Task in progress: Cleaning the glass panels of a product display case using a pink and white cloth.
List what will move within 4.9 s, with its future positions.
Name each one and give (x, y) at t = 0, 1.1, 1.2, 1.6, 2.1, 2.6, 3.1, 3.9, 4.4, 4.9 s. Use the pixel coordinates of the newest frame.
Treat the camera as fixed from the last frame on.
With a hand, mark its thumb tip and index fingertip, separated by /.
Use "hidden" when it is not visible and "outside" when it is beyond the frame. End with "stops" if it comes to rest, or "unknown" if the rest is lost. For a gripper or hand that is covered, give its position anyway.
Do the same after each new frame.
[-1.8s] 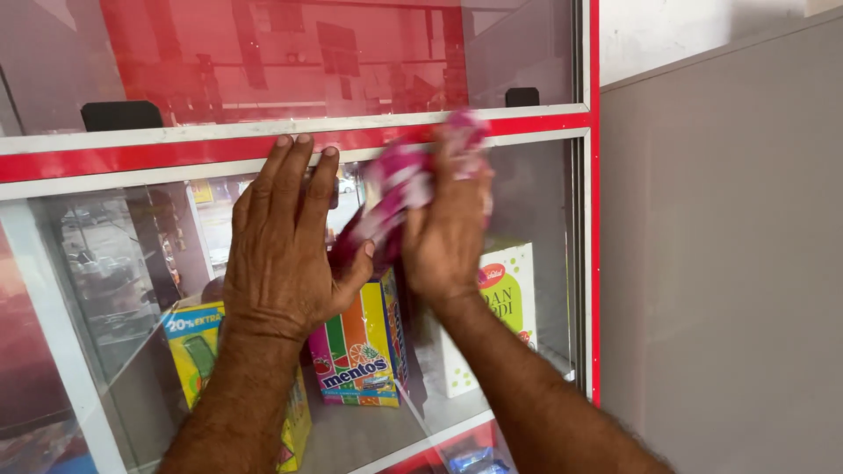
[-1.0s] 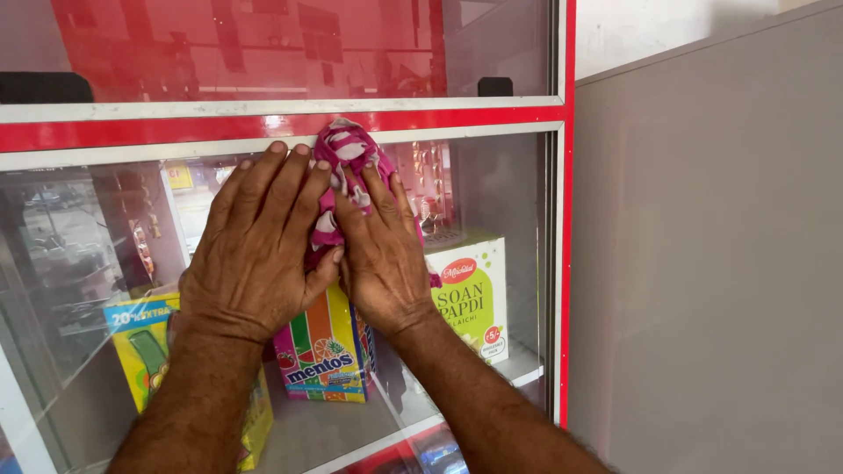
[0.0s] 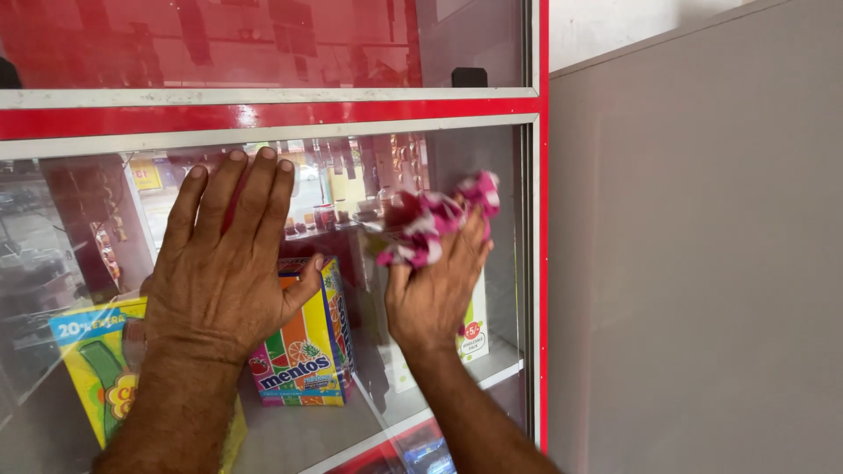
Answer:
pink and white polka-dot cloth: (437, 224) (379, 238) (402, 193) (437, 278) (402, 200) (416, 212) (430, 191) (406, 204) (351, 209) (354, 211)
left hand: (319, 260)/(281, 164) (318, 260)/(286, 171) (316, 258)/(286, 170) (319, 259)/(286, 172) (323, 258)/(287, 171) (323, 259)/(283, 170) (388, 245)/(329, 164) (328, 258)/(299, 174) (298, 252)/(277, 171) (295, 250)/(276, 167)
right hand: (404, 245)/(456, 206) (332, 251)/(363, 185) (340, 224)/(388, 147) (394, 281)/(458, 236) (353, 208)/(414, 139) (367, 221)/(443, 155) (375, 203)/(455, 134) (367, 208)/(401, 152) (294, 242)/(323, 159) (291, 234)/(355, 149)

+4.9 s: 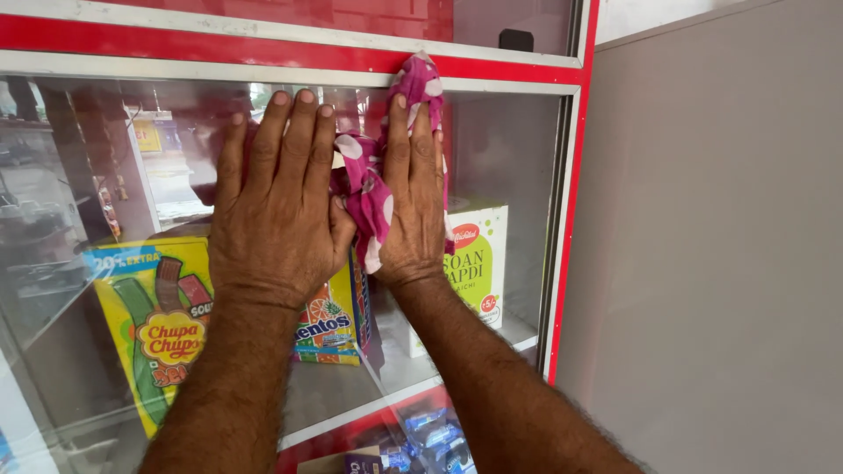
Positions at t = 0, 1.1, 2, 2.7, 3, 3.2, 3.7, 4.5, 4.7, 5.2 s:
pink and white polka-dot cloth: (398, 165) (396, 165) (395, 190) (307, 226) (260, 381) (272, 365) (157, 275) (89, 329) outside (226, 225)
left hand: (334, 202)/(323, 112) (332, 197)/(325, 110) (335, 214)/(321, 121) (235, 293)/(164, 217) (219, 326)/(133, 243) (216, 332)/(133, 249) (159, 310)/(63, 234) (172, 242)/(83, 157) (166, 267)/(93, 186) (172, 276)/(63, 194)
right hand: (332, 184)/(404, 98) (343, 182)/(399, 106) (344, 208)/(397, 137) (259, 260)/(279, 179) (218, 431)/(188, 387) (254, 416)/(240, 372) (120, 350)/(75, 291) (44, 411)/(50, 308) outside (162, 263)/(180, 176)

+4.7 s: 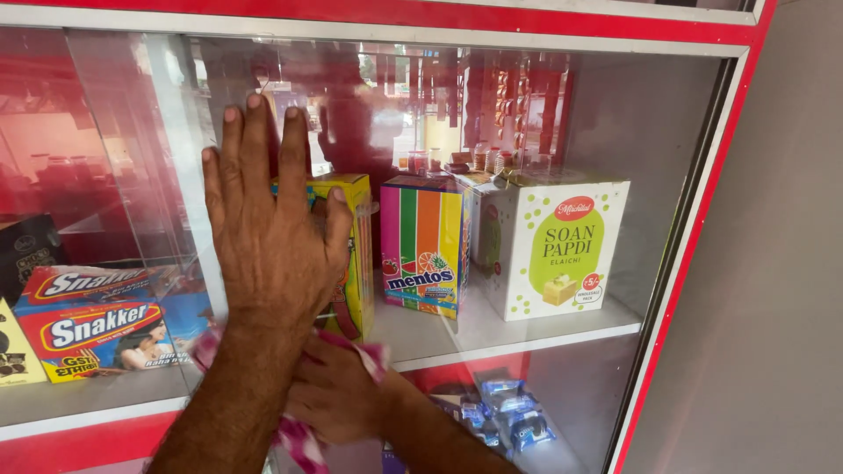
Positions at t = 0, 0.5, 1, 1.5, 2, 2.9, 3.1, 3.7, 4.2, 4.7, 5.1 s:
pink and white polka-dot cloth: (300, 388) (377, 159) (317, 246) (379, 260) (322, 322) (432, 164) (520, 171) (455, 166) (431, 305) (572, 252) (517, 143)
left hand: (336, 191)/(289, 114) (340, 200)/(268, 120) (323, 231)/(259, 160) (326, 231)/(284, 161) (337, 238)/(274, 157) (338, 282)/(302, 211) (342, 279)/(301, 213) (348, 275)/(303, 221) (392, 225)/(395, 158) (413, 231)/(398, 152) (415, 227)/(406, 154)
right hand: (291, 397)/(260, 369) (324, 190)/(345, 110) (271, 315)/(254, 245) (342, 282)/(347, 220) (253, 328)/(247, 281) (434, 181)/(417, 137) (504, 191)/(520, 134) (434, 200)/(437, 123) (402, 324)/(403, 272) (515, 241)/(583, 199) (477, 158)/(507, 93)

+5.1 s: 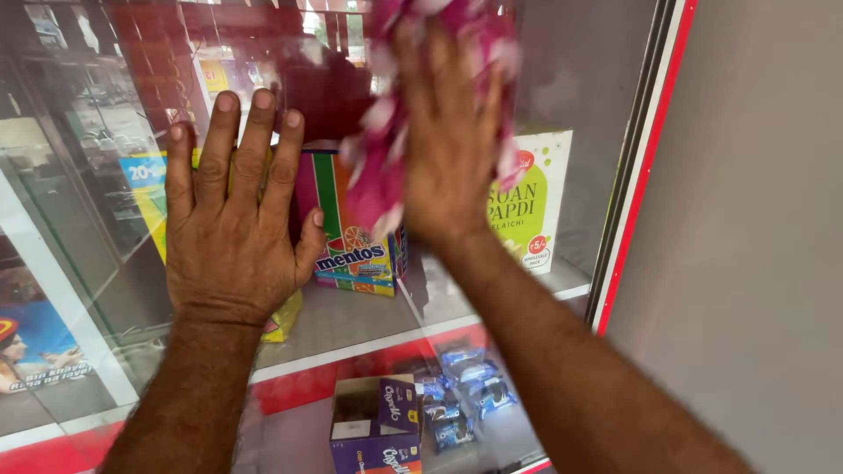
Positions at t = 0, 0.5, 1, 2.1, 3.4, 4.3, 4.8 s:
pink and white polka-dot cloth: (435, 99) (492, 304) (511, 108) (481, 184) (465, 165) stops
left hand: (319, 206)/(294, 116) (320, 205)/(282, 118) (319, 210)/(275, 124) (315, 212)/(270, 136) (314, 206)/(265, 120) (317, 206)/(274, 116) (319, 205)/(271, 113)
right hand: (391, 119)/(415, 34) (471, 288)/(508, 256) (434, 116)/(510, 46) (423, 167)/(506, 122) (434, 156)/(461, 99) (433, 153)/(467, 96) (441, 149)/(469, 98)

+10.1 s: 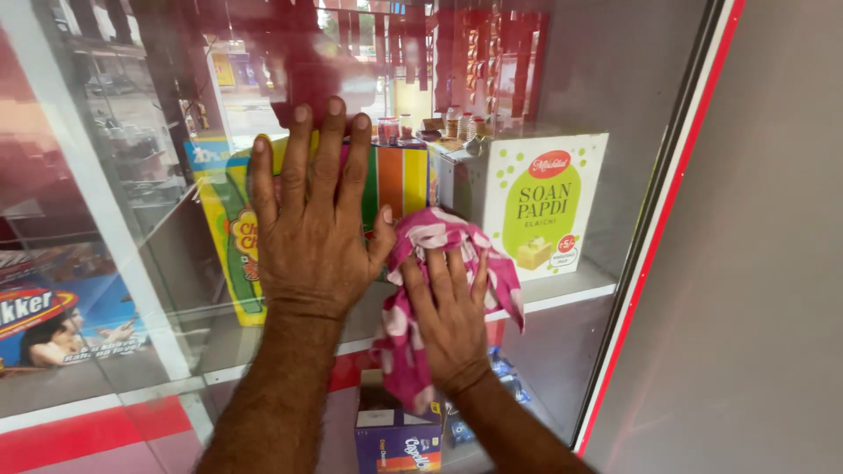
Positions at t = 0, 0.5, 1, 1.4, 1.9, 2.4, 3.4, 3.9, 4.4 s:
pink and white polka-dot cloth: (441, 290) (273, 85) (247, 366) (211, 176) (138, 249) (248, 286) (247, 390) (252, 365) (285, 209)
left hand: (387, 204)/(357, 117) (214, 147)/(129, 59) (219, 235)/(151, 181) (166, 171)/(84, 90) (167, 205)/(93, 124) (193, 215)/(98, 118) (217, 257)/(172, 173) (198, 252)/(174, 175) (231, 259)/(177, 182)
right hand: (420, 302)/(411, 255) (180, 144)/(171, 52) (234, 401)/(208, 379) (135, 281)/(138, 217) (123, 319)/(100, 259) (217, 359)/(173, 302) (248, 437)/(197, 417) (279, 381)/(223, 363) (272, 277)/(267, 208)

